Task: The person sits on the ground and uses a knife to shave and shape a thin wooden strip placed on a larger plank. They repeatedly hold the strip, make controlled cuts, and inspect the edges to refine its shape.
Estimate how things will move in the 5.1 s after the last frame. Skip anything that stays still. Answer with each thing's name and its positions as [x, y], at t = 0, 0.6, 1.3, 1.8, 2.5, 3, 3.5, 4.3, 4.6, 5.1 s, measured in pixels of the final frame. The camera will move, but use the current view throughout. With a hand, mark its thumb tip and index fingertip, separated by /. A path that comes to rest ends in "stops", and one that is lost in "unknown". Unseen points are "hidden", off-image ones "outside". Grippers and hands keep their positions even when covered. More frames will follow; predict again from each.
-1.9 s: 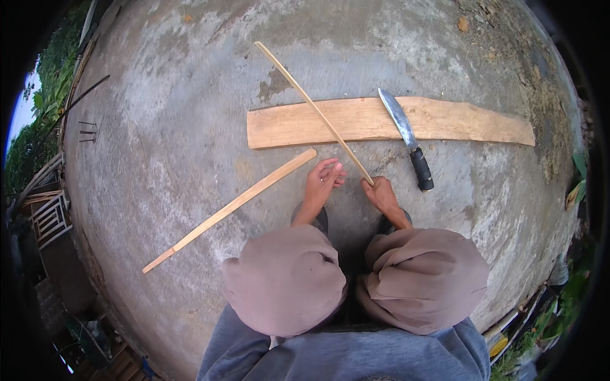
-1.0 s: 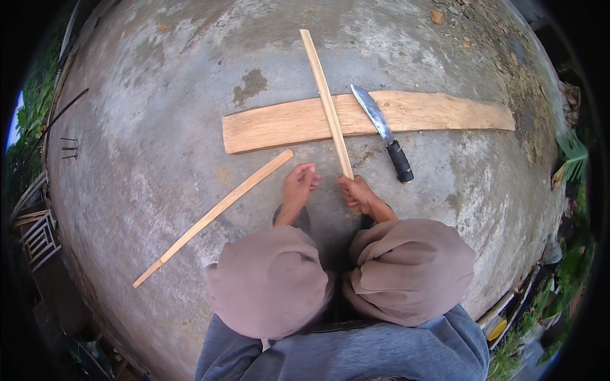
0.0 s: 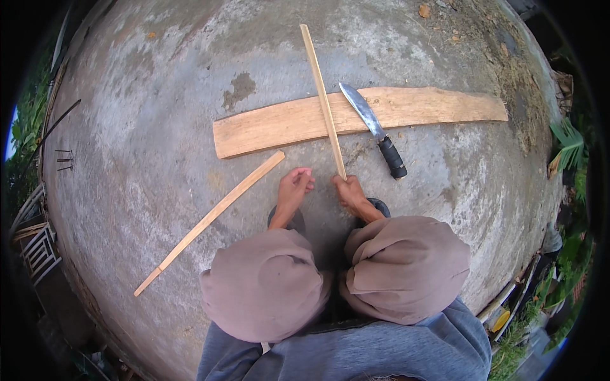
thin flat wooden strip: [325, 104] [328, 103] [307, 101] [307, 112] [297, 126] [280, 139] [261, 174] [252, 176] [263, 180] [276, 176]
large knife with black handle: [376, 128] [376, 128] [376, 128] [376, 128] [376, 128] [376, 128] [377, 129] [353, 130] [361, 127] [349, 129]
left hand: [309, 172]/[311, 171] [311, 174]/[312, 173] [312, 174]/[314, 174] [309, 174]/[311, 172] [326, 168]/[327, 149] [324, 165]/[321, 149] [300, 158]/[293, 143] [303, 156]/[294, 142] [304, 163]/[296, 151] [306, 157]/[295, 161]
right hand: [333, 177]/[338, 188] [333, 178]/[337, 190] [334, 171]/[335, 183] [334, 168]/[331, 188] [355, 151]/[337, 183] [366, 148]/[353, 174] [382, 155]/[394, 141] [354, 163]/[365, 152] [351, 161]/[361, 153] [349, 154]/[360, 152]

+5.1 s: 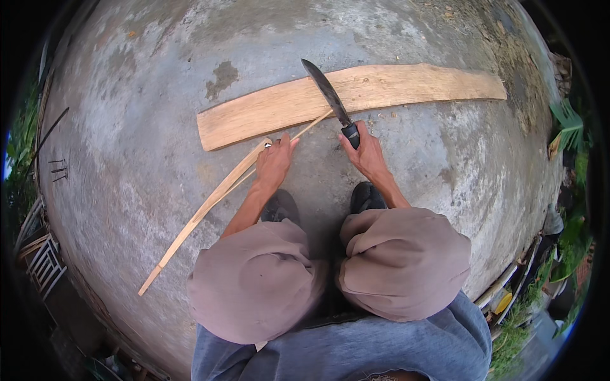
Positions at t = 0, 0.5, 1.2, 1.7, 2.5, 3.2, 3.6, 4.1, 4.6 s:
thin flat wooden strip: [266, 163] [266, 160] [276, 151] [275, 150] [271, 152] [274, 152] [278, 169] [282, 149] [284, 147]
large knife with black handle: [339, 110] [366, 92] [364, 95] [376, 84] [342, 108] [347, 111] [330, 105] [346, 99] [344, 97]
left hand: [296, 142]/[285, 146] [291, 143]/[279, 147] [302, 136]/[291, 139] [300, 136]/[288, 139] [297, 137]/[286, 139] [301, 135]/[291, 136] [304, 136]/[301, 159] [292, 146]/[282, 150] [295, 141]/[284, 141]
right hand: [341, 136]/[352, 133] [347, 124]/[358, 121] [351, 126]/[363, 126] [356, 116]/[366, 118] [342, 133]/[349, 130] [345, 132]/[351, 137] [341, 135]/[352, 116] [350, 128]/[362, 119] [351, 127]/[363, 123]

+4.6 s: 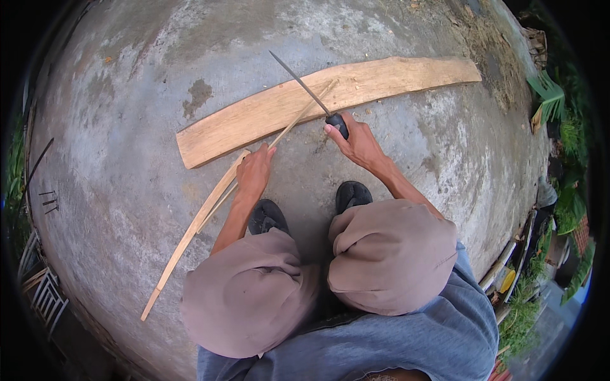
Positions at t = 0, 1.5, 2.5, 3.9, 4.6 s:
thin flat wooden strip: [264, 156] [265, 152] [263, 155] [254, 166] [248, 165]
large knife with black handle: [316, 100] [325, 102] [309, 116] [332, 106] [328, 106]
left hand: [274, 150]/[264, 151] [274, 148]/[266, 149] [273, 148]/[265, 148] [265, 159]/[258, 157] [260, 157]/[254, 159]
right hand: [327, 129]/[338, 123] [335, 126]/[352, 124] [321, 143]/[336, 136] [333, 127]/[344, 128] [328, 123]/[336, 128]

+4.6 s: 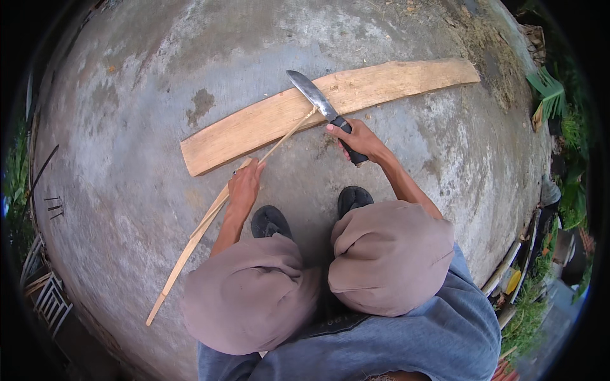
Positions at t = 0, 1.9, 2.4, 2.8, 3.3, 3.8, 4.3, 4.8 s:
thin flat wooden strip: [251, 172] [264, 177] [265, 175] [258, 180] [250, 183] [248, 181] [249, 181] [254, 181]
large knife with black handle: [328, 112] [330, 114] [355, 113] [339, 114] [315, 119] [310, 121] [323, 123] [327, 121]
left hand: [263, 164]/[256, 166] [277, 167]/[268, 171] [281, 171]/[270, 150] [272, 171]/[266, 165] [268, 166]/[256, 173] [265, 168]/[254, 176] [271, 169]/[258, 173] [277, 167]/[263, 172]
right hand: [328, 130]/[337, 135] [340, 142]/[348, 133] [353, 136]/[355, 139] [344, 141]/[352, 139] [323, 143]/[335, 140] [322, 148]/[332, 146] [330, 148]/[344, 148] [342, 139]/[359, 131]

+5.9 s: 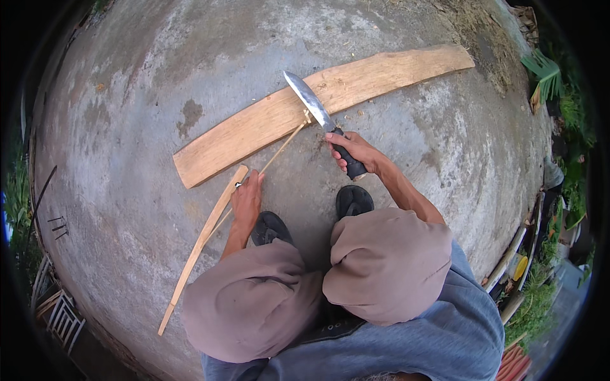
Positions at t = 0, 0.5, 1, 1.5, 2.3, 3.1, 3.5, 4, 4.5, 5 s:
thin flat wooden strip: [249, 187] [248, 187] [247, 189] [248, 190] [250, 189] [257, 181] stops
large knife with black handle: [324, 121] [320, 122] [323, 122] [321, 113] [311, 120] [336, 114] [322, 111] [323, 107] [346, 88] [328, 103]
right hand: [325, 136]/[331, 148] [320, 139]/[329, 149] [324, 136]/[332, 150] [322, 134]/[332, 139] [328, 147]/[337, 135] [335, 134]/[338, 138] [333, 135]/[344, 132] [331, 133]/[340, 125] [336, 115]/[346, 114] [332, 127]/[342, 123]

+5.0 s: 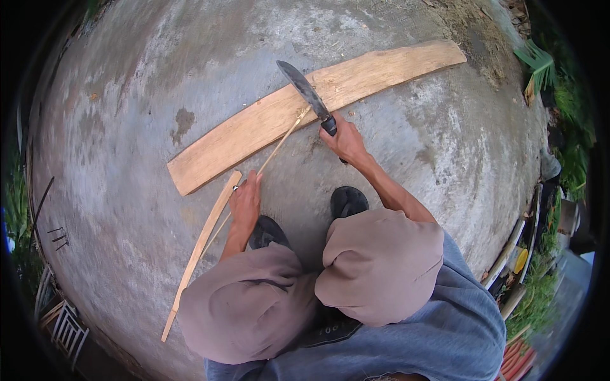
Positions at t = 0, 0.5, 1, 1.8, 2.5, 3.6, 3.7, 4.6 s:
thin flat wooden strip: [251, 184] [247, 186] [247, 186] [246, 185] [245, 185] [242, 186] [243, 187] [241, 192]
large knife with black handle: [316, 105] [320, 99] [335, 85] [332, 88] [333, 87] [331, 86] [313, 110] [291, 119]
right hand: [321, 129]/[331, 124] [320, 121]/[329, 118] [322, 115]/[331, 115] [324, 112]/[332, 115] [324, 112]/[332, 112] [321, 119]/[328, 118] [318, 132]/[326, 127] [309, 143]/[320, 135]

